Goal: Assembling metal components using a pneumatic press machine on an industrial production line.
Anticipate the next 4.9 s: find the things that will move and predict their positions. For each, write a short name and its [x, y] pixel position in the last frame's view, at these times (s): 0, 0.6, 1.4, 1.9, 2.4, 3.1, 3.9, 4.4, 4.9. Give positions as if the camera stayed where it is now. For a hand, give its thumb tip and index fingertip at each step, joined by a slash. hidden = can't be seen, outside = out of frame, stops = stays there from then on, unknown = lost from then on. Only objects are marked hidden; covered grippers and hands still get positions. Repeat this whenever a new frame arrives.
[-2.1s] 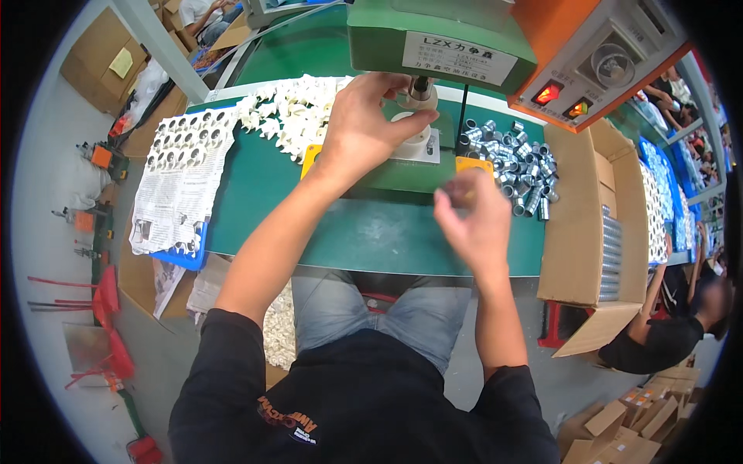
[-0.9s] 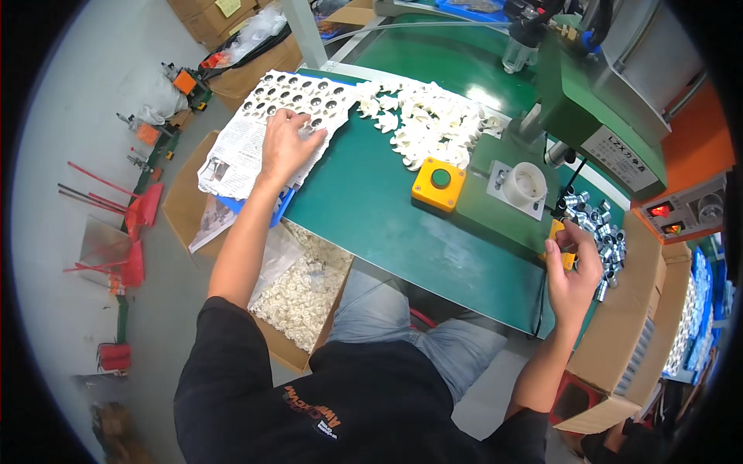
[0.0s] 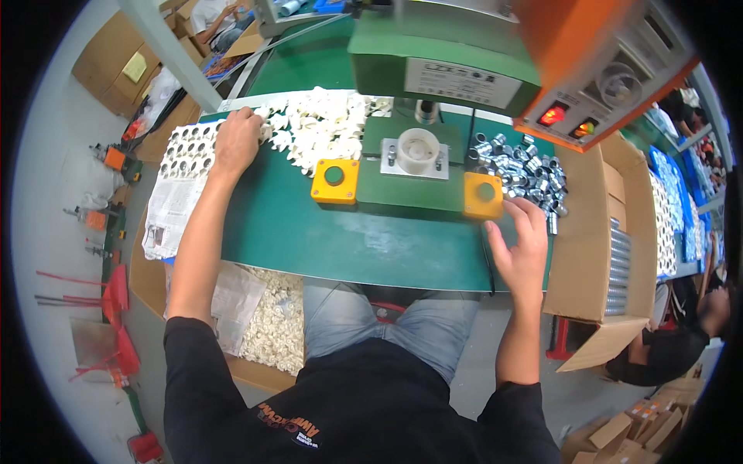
white plastic impeller: [262, 125] [402, 132] [417, 147] [417, 148] [417, 148] [417, 148] [426, 119] [281, 157] [267, 172]
silver metal sleeve: [426, 111] [426, 111] [426, 111] [426, 111] [426, 111] [426, 111] [426, 111] [281, 156] [267, 171]
silver metal sleeve: hidden hidden hidden hidden hidden [517, 183] [490, 156] [422, 113] [425, 110]
silver metal sleeve: hidden hidden hidden hidden hidden hidden [477, 150] [411, 119] [415, 111]
left hand: [254, 128]/[259, 125] [397, 110]/[393, 119] [426, 129]/[400, 126] [346, 203]/[338, 178] [349, 207]/[342, 178] [345, 191]/[334, 173] [437, 135]/[415, 94] [291, 170]/[276, 147] [280, 182]/[260, 157]
right hand: [490, 225]/[507, 204] [494, 232]/[509, 218] [497, 226]/[512, 209] [473, 219]/[487, 195] [504, 203]/[513, 183] [504, 183]/[513, 166] [479, 164]/[485, 142] [409, 130]/[422, 117] [416, 119]/[430, 112]

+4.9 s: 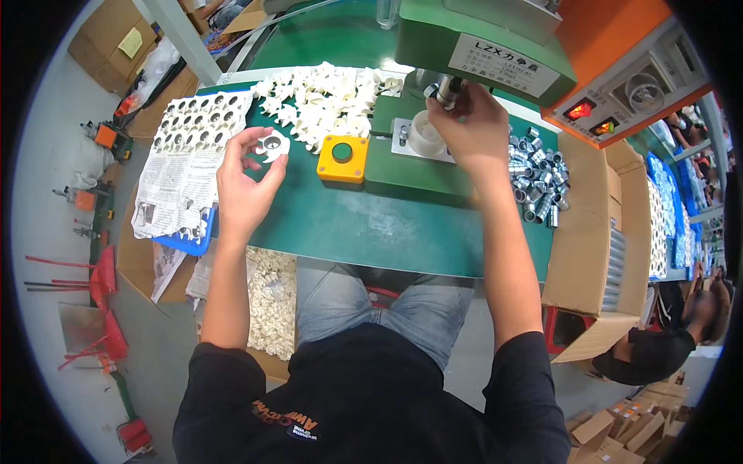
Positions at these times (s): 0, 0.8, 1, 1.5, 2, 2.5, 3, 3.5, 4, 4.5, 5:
white plastic impeller: [272, 145] [153, 164] [155, 162] [158, 154] [163, 141] [163, 141] [163, 141] [163, 141] hidden hidden hidden
white plastic impeller: hidden hidden hidden hidden hidden [288, 116] [425, 126] stops
silver metal sleeve: [272, 144] [158, 161] [159, 159] hidden hidden hidden hidden hidden hidden hidden hidden
silver metal sleeve: [432, 93] [427, 224] [418, 221] [419, 220] [415, 220] [415, 220] [415, 220] [415, 220] [415, 220] [415, 220] [404, 219]
left hand: [283, 157]/[263, 130] [165, 162]/[151, 153] [168, 162]/[152, 155] [183, 139]/[173, 127] [300, 135]/[310, 114] [289, 116]/[286, 111] [426, 111]/[417, 108] [439, 114]/[423, 105] [335, 188]/[337, 153] [336, 183]/[333, 154] [336, 168]/[334, 148]
right hand: [432, 101]/[446, 96] [438, 231]/[435, 213] [431, 230]/[428, 213] [427, 234]/[427, 208] [444, 239]/[452, 213] [466, 234]/[477, 213] [458, 244]/[469, 225] [463, 246]/[474, 225] [468, 210]/[491, 184] [457, 211]/[486, 187] [403, 231]/[416, 219]

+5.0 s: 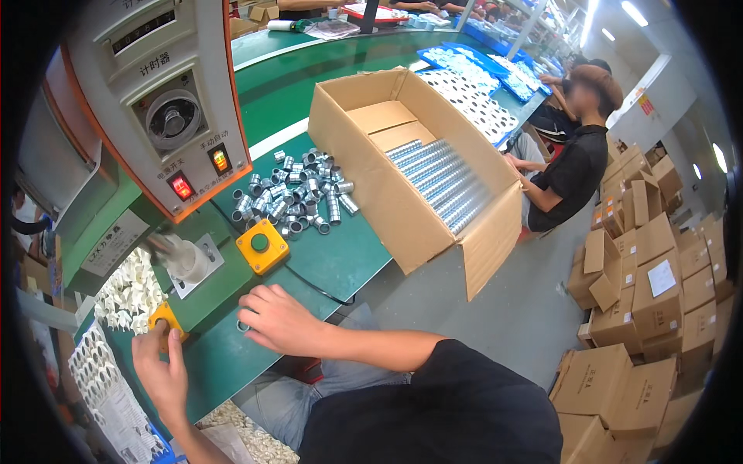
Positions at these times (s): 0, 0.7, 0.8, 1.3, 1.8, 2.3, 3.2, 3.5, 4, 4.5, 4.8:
white plastic impeller: [186, 260] [163, 235] [162, 235] [154, 274] [106, 361] [230, 408] [164, 420] [109, 435] [105, 409] hidden hidden
silver metal sleeve: hidden [149, 238] [149, 241] [141, 283] [102, 364] [224, 407] [165, 422] [106, 435] [103, 410] hidden hidden
silver metal sleeve: [243, 326] [264, 291] [262, 285] [186, 229] hidden hidden hidden hidden hidden hidden hidden
silver metal sleeve: [262, 305] [278, 286] [278, 282] [196, 228] [266, 311] hidden hidden hidden hidden hidden hidden
left hand: [171, 337]/[160, 324] [182, 248]/[153, 235] [181, 244]/[153, 234] [170, 281]/[145, 273] [115, 362]/[99, 361] [242, 407]/[216, 402] [172, 424]/[152, 419] [112, 430]/[103, 434] [110, 401]/[99, 405] [153, 364]/[139, 352] [317, 362]/[317, 345]
right hand: [252, 334]/[248, 319] [264, 302]/[261, 280] [261, 296]/[258, 274] [184, 243]/[189, 212] [181, 249]/[186, 202] [353, 318]/[361, 302] [397, 355]/[398, 358] [399, 339]/[395, 337] [397, 331]/[393, 327] [407, 328]/[412, 329] [412, 330]/[415, 330]

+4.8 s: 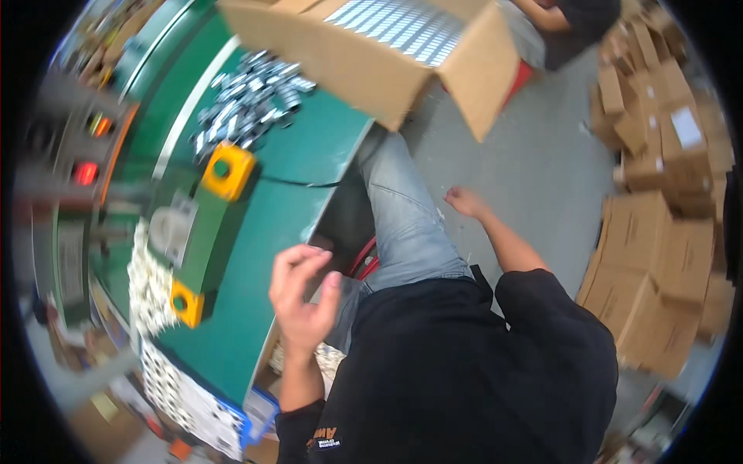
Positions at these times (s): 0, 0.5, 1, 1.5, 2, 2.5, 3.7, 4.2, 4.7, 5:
white plastic impeller: hidden hidden hidden hidden hidden hidden [175, 316] [164, 250] [173, 222] [168, 227]
silver metal sleeve: hidden hidden hidden hidden [511, 118] [536, 169] [297, 157] stops
left hand: [335, 274]/[326, 256] [460, 164]/[458, 168] [411, 128]/[400, 122] [401, 140]/[396, 137] [512, 123]/[508, 114] [533, 173]/[529, 150] [189, 319]/[168, 306] [179, 258]/[157, 252] [181, 232]/[164, 225] [185, 236]/[163, 229]
right hand: [444, 198]/[447, 198] [504, 200]/[501, 203] [473, 267]/[469, 270] [489, 263]/[486, 267] [507, 249]/[504, 251] [539, 169]/[545, 143] [314, 161]/[305, 136] [314, 161]/[301, 133] [313, 162]/[298, 130] [302, 164]/[286, 134]

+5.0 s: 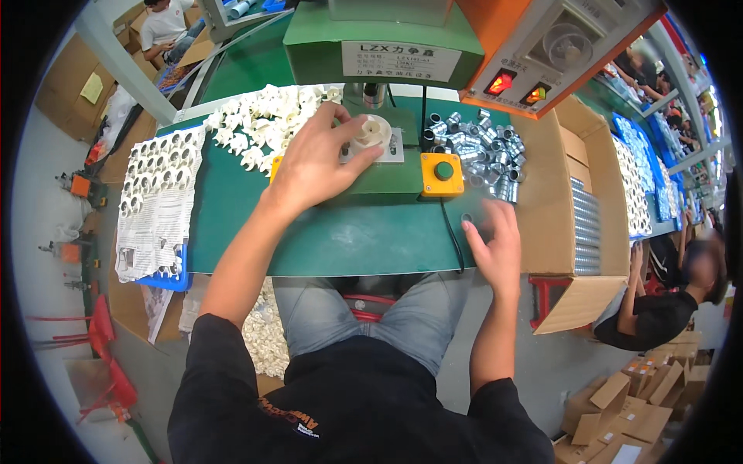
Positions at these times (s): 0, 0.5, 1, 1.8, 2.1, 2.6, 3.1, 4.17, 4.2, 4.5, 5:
white plastic impeller: [371, 131] [369, 137] [369, 137] [369, 137] [368, 116] [128, 224] [147, 204] hidden hidden hidden hidden
white plastic impeller: hidden hidden hidden hidden hidden hidden hidden [260, 133] [283, 132] [369, 130] [370, 135]
silver metal sleeve: [373, 95] [373, 95] [373, 95] [373, 95] [356, 111] [122, 223] [142, 205] hidden hidden hidden hidden
silver metal sleeve: [467, 218] hidden hidden [444, 157] [429, 143] [405, 121] [374, 97] stops
left hand: [373, 153]/[363, 124] [311, 188]/[298, 157] [309, 196]/[302, 161] [364, 132]/[341, 102] [377, 126]/[359, 106] [135, 220]/[120, 220] [155, 202]/[145, 198] [270, 140]/[264, 119] [297, 139]/[292, 117] [380, 136]/[364, 124] [318, 175]/[304, 151]
right hand: [466, 225]/[482, 200] [436, 197]/[454, 171] [462, 214]/[483, 180] [439, 166]/[465, 129] [414, 142]/[454, 99] [395, 108]/[409, 86] [456, 153]/[461, 134] [469, 192]/[481, 179] [470, 191]/[482, 180] [467, 196]/[476, 184] [470, 204]/[472, 171]

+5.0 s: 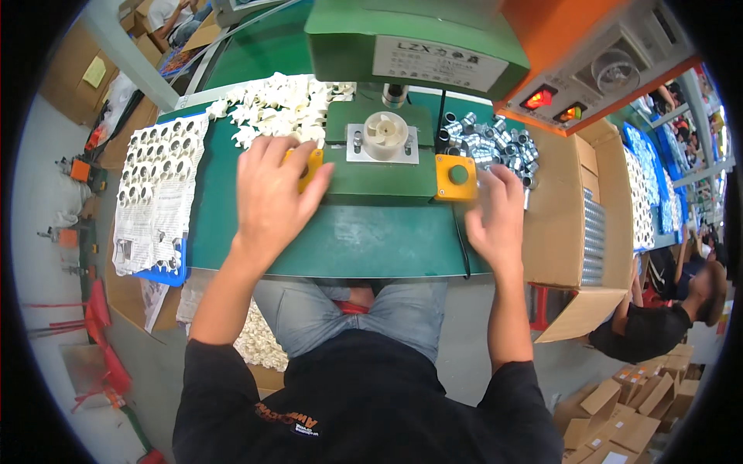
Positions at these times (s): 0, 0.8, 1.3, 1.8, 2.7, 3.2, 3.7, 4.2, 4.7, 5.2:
white plastic impeller: [385, 130] [385, 130] [385, 130] [382, 121] [176, 173] [169, 191] [131, 218] [160, 189] hidden hidden
silver metal sleeve: [395, 96] [395, 96] [395, 96] [381, 117] [176, 171] [166, 192] [129, 217] [157, 189] hidden hidden
silver metal sleeve: hidden hidden hidden hidden [486, 141] [388, 94] stops
pair of silver metal sleeves: hidden hidden hidden hidden [492, 159] [407, 118] [443, 179] [359, 232] stops
left hand: [325, 171]/[311, 146] [310, 183]/[305, 165] [343, 171]/[333, 140] [391, 132]/[370, 102] [186, 180]/[168, 160] [178, 199]/[159, 182] [142, 216]/[123, 214] [171, 191]/[155, 184] [229, 131]/[225, 122] [224, 100]/[222, 93]
right hand: [481, 207]/[485, 174] [470, 201]/[482, 179] [475, 195]/[483, 182] [484, 200]/[489, 187] [471, 148]/[495, 129] [384, 107]/[409, 84] [438, 180]/[453, 159] [378, 236]/[375, 216] [377, 247]/[374, 215] [377, 258]/[378, 224]

